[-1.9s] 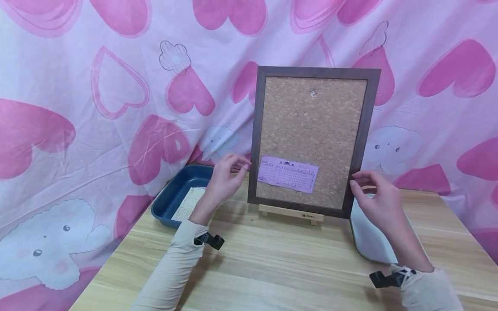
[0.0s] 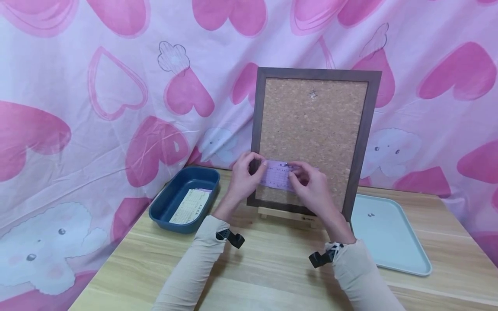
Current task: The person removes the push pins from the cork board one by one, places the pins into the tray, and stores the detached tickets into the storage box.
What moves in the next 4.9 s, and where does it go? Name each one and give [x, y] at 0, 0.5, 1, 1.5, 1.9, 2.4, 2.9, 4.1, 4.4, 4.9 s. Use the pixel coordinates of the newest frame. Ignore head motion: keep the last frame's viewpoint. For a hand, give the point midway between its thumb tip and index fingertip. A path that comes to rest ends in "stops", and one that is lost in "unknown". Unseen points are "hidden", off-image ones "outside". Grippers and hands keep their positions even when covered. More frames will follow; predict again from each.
purple paper ticket: [285, 176] [285, 176] [284, 176] [283, 176] [282, 176] [280, 176] [280, 176] [277, 171] [273, 166] [261, 167]
small dark push pin: [286, 165] [287, 165] [287, 165] [286, 165] [286, 165] [285, 166] [285, 168] [302, 174] [313, 176] [347, 180]
left hand: [267, 163] [267, 162] [266, 162] [266, 163] [267, 163] [268, 164] [266, 164] [256, 158] [250, 154] [239, 154]
right hand: [290, 170] [291, 170] [289, 167] [289, 167] [288, 167] [287, 169] [288, 171] [304, 178] [317, 181] [348, 185]

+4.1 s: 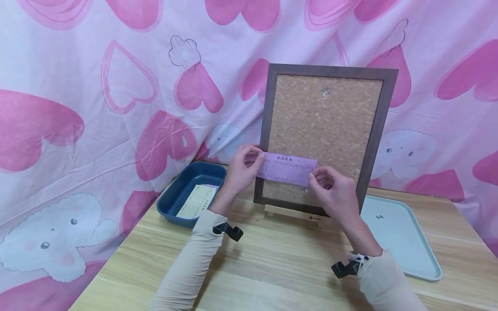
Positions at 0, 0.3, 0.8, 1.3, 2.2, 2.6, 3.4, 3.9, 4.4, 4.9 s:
purple paper ticket: [286, 169] [282, 165] [271, 165] [254, 171] [232, 175] [215, 175] [203, 183] [186, 195] [197, 202] [198, 204]
small dark push pin: [311, 173] [323, 176] [358, 181] [377, 182] [382, 195] [381, 199] [383, 204] [386, 206] stops
left hand: [265, 156] [259, 151] [248, 151] [235, 152] [218, 150] [205, 151] [185, 167] [180, 171] [205, 181] [208, 184]
right hand: [314, 177] [327, 181] [359, 186] [381, 186] [386, 197] [386, 201] [389, 205] [392, 207] stops

